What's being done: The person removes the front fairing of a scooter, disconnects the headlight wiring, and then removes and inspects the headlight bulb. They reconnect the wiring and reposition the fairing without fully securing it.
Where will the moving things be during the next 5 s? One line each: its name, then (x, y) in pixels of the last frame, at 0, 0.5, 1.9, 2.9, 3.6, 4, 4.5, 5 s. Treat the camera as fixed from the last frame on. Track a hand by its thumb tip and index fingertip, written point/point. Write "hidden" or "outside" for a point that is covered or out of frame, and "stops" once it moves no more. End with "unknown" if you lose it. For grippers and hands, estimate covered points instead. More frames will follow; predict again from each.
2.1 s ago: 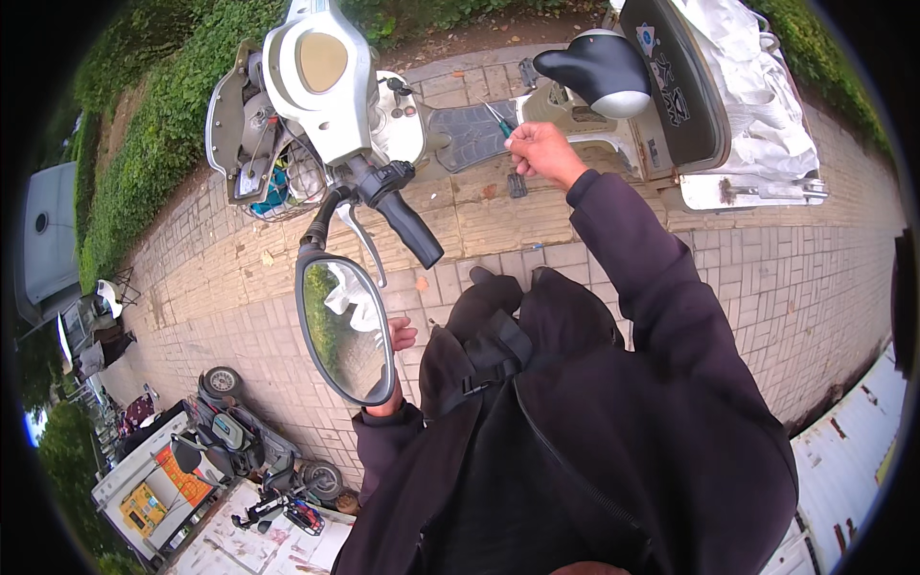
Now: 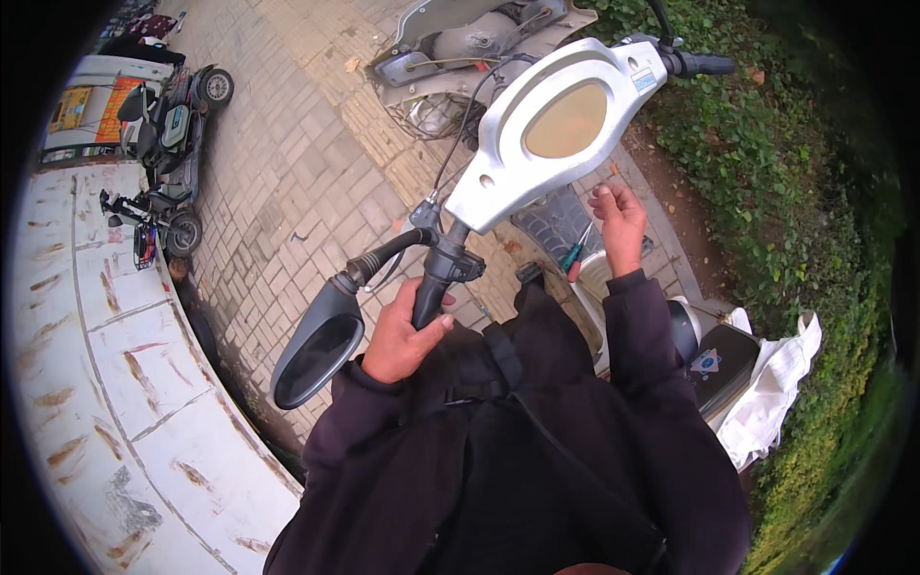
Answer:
scooter handlebar with silver dashboard: (558, 126) (569, 129) (590, 170) (555, 158) stops
wiring bundle with white connectors: hidden (495, 90) (528, 113) (543, 154) (539, 142) (534, 140) (535, 153) (534, 151)
left hand: (448, 320)/(440, 288) (361, 336)/(370, 312) (518, 82)/(534, 89) (564, 122)/(576, 125) (558, 133)/(573, 136) (552, 128)/(561, 132) (550, 142)/(563, 163) (536, 147)/(553, 165)
right hand: (598, 186)/(596, 184) (503, 300)/(479, 289) (475, 345)/(472, 322) (437, 162)/(460, 173) (539, 157)/(525, 155) (541, 162)/(521, 157) stops

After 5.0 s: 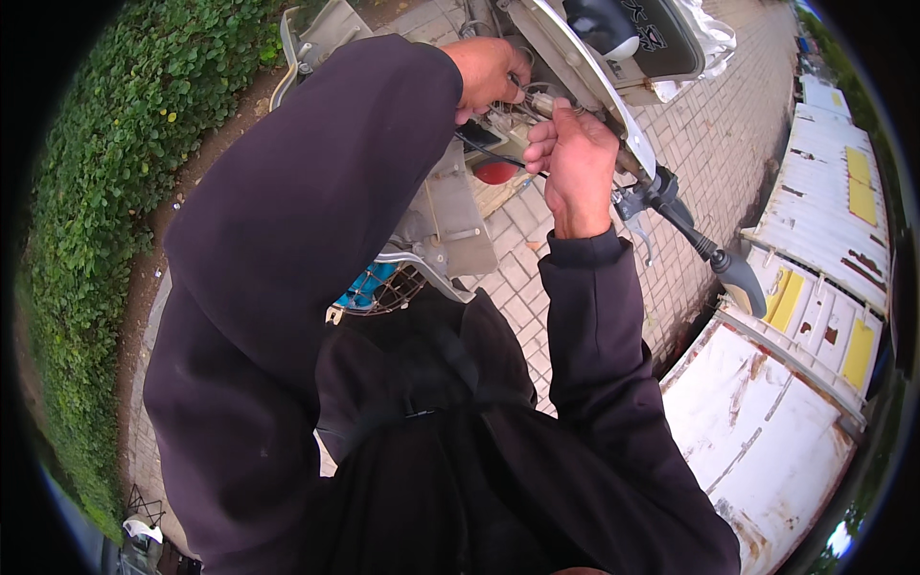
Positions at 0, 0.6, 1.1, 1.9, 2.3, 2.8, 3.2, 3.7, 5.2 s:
grey-beige headlight fairing: (443, 208) (443, 208) (347, 128) (386, 145) (389, 143) (391, 145) (431, 152) stops
wiring bundle with white connectors: (529, 101) (537, 107) (530, 104) (545, 90) (554, 82) hidden hidden hidden hidden
left hand: (524, 99)/(525, 87) (533, 106)/(531, 94) (423, 199)/(425, 172) (393, 229)/(388, 199) (399, 238)/(386, 200) (398, 252)/(382, 184) (440, 294)/(414, 240) (439, 291)/(412, 239) (447, 285)/(415, 245)
right hand: (562, 98)/(544, 116) (562, 104)/(547, 118) (584, 113)/(570, 130) (611, 123)/(594, 133) (520, 112)/(567, 96) (521, 137)/(551, 75) (528, 119)/(593, 75) (525, 115)/(594, 75) (520, 122)/(571, 69)

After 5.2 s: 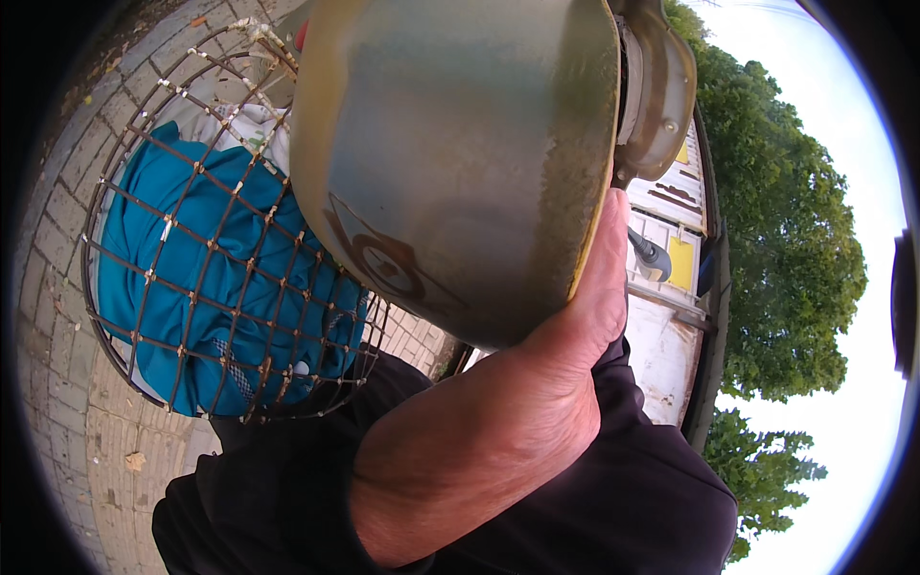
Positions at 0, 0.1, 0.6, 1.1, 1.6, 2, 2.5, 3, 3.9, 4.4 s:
grey-beige headlight fairing: (457, 165) (460, 167) (453, 172) (429, 166) (410, 159) (396, 160) (383, 156) (385, 155) (399, 149) (460, 157)
wiring bundle with white connectors: hidden hidden hidden (582, 84) (563, 111) (553, 106) (543, 100) (544, 99) (554, 104) hidden
left hand: (532, 345)/(495, 309) (537, 344)/(499, 304) (510, 323)/(487, 275) (521, 346)/(496, 307) (516, 352)/(498, 306) (513, 338)/(509, 284) (509, 316)/(507, 263) (508, 321)/(505, 267) (525, 329)/(508, 280) (542, 331)/(512, 277)
right hand: (522, 127)/(579, 83) (522, 126)/(580, 85) (521, 126)/(573, 85) (517, 125)/(544, 95) (566, 144)/(596, 138) (558, 141)/(595, 123) (562, 142)/(597, 120) (555, 147)/(595, 119) (544, 138)/(590, 93) (539, 145)/(565, 79)

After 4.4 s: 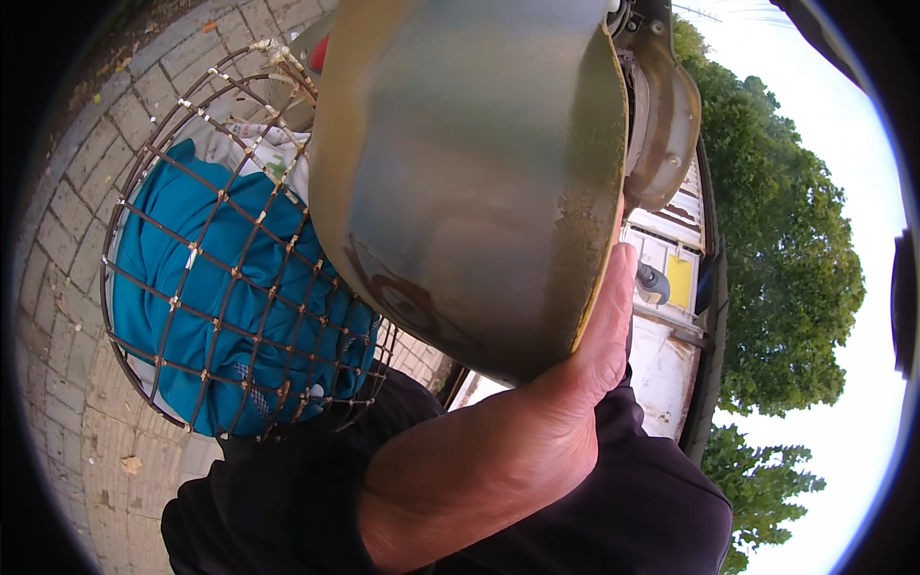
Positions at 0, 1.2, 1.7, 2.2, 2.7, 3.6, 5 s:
grey-beige headlight fairing: (471, 187) (472, 167) (438, 137) (419, 122) (424, 133) (431, 184) (431, 184)
left hand: (548, 360)/(522, 311) (539, 375)/(541, 312) (532, 367)/(515, 332) (503, 360)/(506, 335) (523, 349)/(547, 317) (296, 379)/(213, 319) (261, 371)/(225, 308)
right hand: (547, 175)/(574, 111) (633, 74)/(647, 96) (621, 146)/(616, 160) (561, 250)/(556, 263) (454, 301)/(453, 293) (396, 392)/(393, 387) (346, 416)/(340, 409)

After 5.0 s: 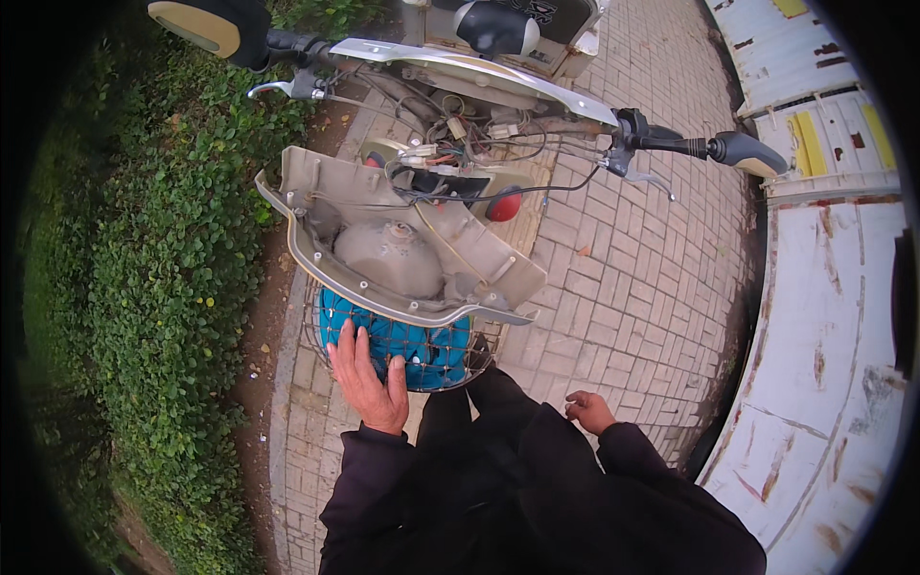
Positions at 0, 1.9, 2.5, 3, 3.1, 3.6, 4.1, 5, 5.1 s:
left hand: (397, 358)/(362, 329) (305, 341)/(304, 316) (312, 306)/(321, 289) (279, 278)/(292, 266) (278, 276)/(290, 265) (204, 236)/(216, 215) (361, 197)/(396, 149) (401, 176)/(411, 155) (403, 186)/(410, 163)
right hand: (567, 408)/(566, 403) (514, 444)/(513, 444) (514, 429)/(513, 428) (441, 475)/(440, 473) (442, 474)/(442, 472) (488, 447)/(488, 443) (513, 429)/(515, 421) (483, 427)/(483, 422) (481, 428)/(481, 423)

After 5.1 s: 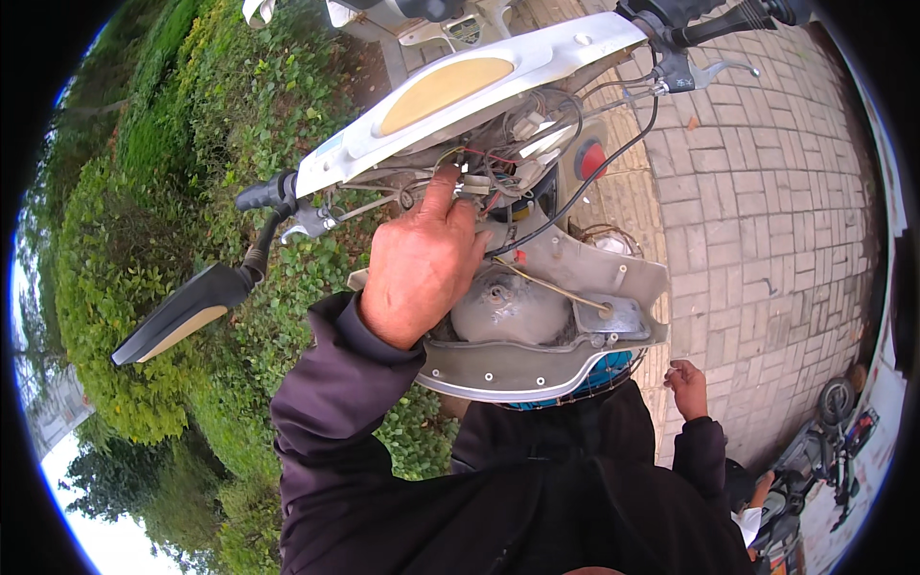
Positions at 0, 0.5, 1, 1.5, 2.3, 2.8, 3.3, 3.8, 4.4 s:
wiring bundle with white connectors: (486, 170) (488, 168) (476, 180) (478, 182) (482, 180) (484, 181) (476, 180) (479, 195) (487, 209)
left hand: (473, 239)/(462, 218) (489, 247)/(470, 198) (485, 270)/(477, 210) (485, 281)/(479, 212) (484, 277)/(479, 213) (479, 274)/(478, 214) (480, 280)/(478, 217) (474, 289)/(478, 233) (460, 222)/(444, 165)
right hand: (669, 372)/(669, 365) (673, 368)/(672, 362) (635, 298)/(619, 244) (527, 215)/(497, 154) (514, 201)/(489, 142) (501, 165)/(496, 140) (485, 162)/(490, 156) (501, 206)/(503, 201) (515, 230)/(508, 214)

